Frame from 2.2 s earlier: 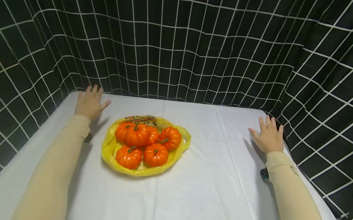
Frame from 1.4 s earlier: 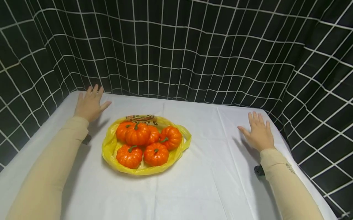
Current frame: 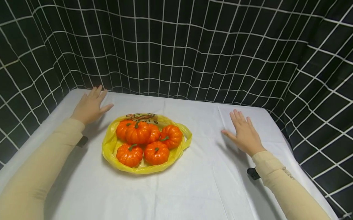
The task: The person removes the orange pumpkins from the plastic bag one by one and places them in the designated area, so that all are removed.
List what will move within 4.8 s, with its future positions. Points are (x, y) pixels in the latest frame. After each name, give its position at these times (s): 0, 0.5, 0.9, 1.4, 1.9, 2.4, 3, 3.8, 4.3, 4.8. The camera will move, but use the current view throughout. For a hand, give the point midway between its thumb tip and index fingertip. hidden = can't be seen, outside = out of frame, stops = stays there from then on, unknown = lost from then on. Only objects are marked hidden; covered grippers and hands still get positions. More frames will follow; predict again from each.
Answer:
left hand: (123, 99) (126, 101) (129, 103) (130, 105) (130, 110) (130, 113) (131, 116) (131, 118) stops

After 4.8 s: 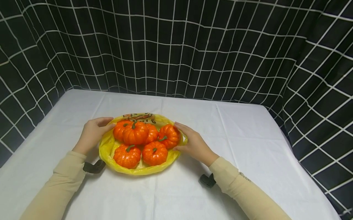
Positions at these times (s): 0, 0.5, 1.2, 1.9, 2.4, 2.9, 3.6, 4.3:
small orange pumpkin: (169, 136) (169, 136) (169, 136) (175, 134) (179, 132) (187, 129) (207, 126) (214, 130)
right hand: (181, 134) (179, 134) (179, 133) (185, 131) (190, 130) (198, 129) (216, 126) (223, 129)

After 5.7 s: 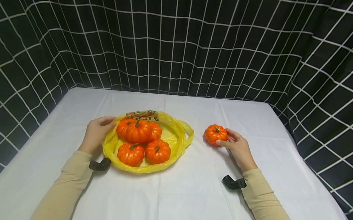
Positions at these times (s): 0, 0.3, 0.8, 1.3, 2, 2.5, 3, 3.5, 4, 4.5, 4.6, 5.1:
small orange pumpkin: (139, 131) (139, 131) (139, 131) (139, 131) (139, 131) (139, 131) (139, 131) (139, 131) (140, 132) (140, 130) (142, 128) (159, 122)
right hand: (226, 133) (226, 133) (226, 133) (226, 132) (209, 124) (185, 126) (168, 126) (156, 126) (152, 127) (153, 125) (155, 124) (172, 119)

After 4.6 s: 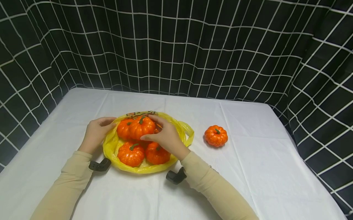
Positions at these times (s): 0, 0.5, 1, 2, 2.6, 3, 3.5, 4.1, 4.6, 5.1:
small orange pumpkin: (142, 128) (159, 122) (177, 121) (216, 120) (234, 124) (246, 126) (249, 130) (246, 135) (244, 137) (243, 139)
right hand: (155, 124) (172, 119) (189, 119) (225, 118) (242, 122) (253, 125) (256, 127) (251, 131) (249, 132) (249, 134)

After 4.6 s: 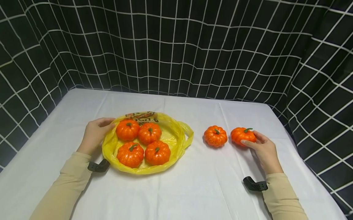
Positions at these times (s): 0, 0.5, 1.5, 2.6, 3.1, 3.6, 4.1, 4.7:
small orange pumpkin: (157, 153) (157, 153) (157, 153) (157, 153) (157, 153) (158, 153) (159, 149) (174, 140)
right hand: (249, 132) (249, 134) (227, 126) (175, 139) (168, 144) (168, 147) (170, 143) (183, 135)

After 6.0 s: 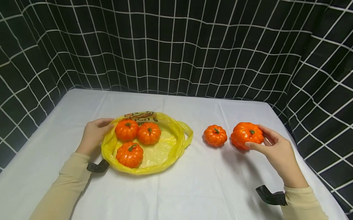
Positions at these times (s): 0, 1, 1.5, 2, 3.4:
small orange pumpkin: (247, 136) (275, 139) (274, 142) hidden (270, 142)
right hand: (252, 130) (278, 133) (277, 135) unknown

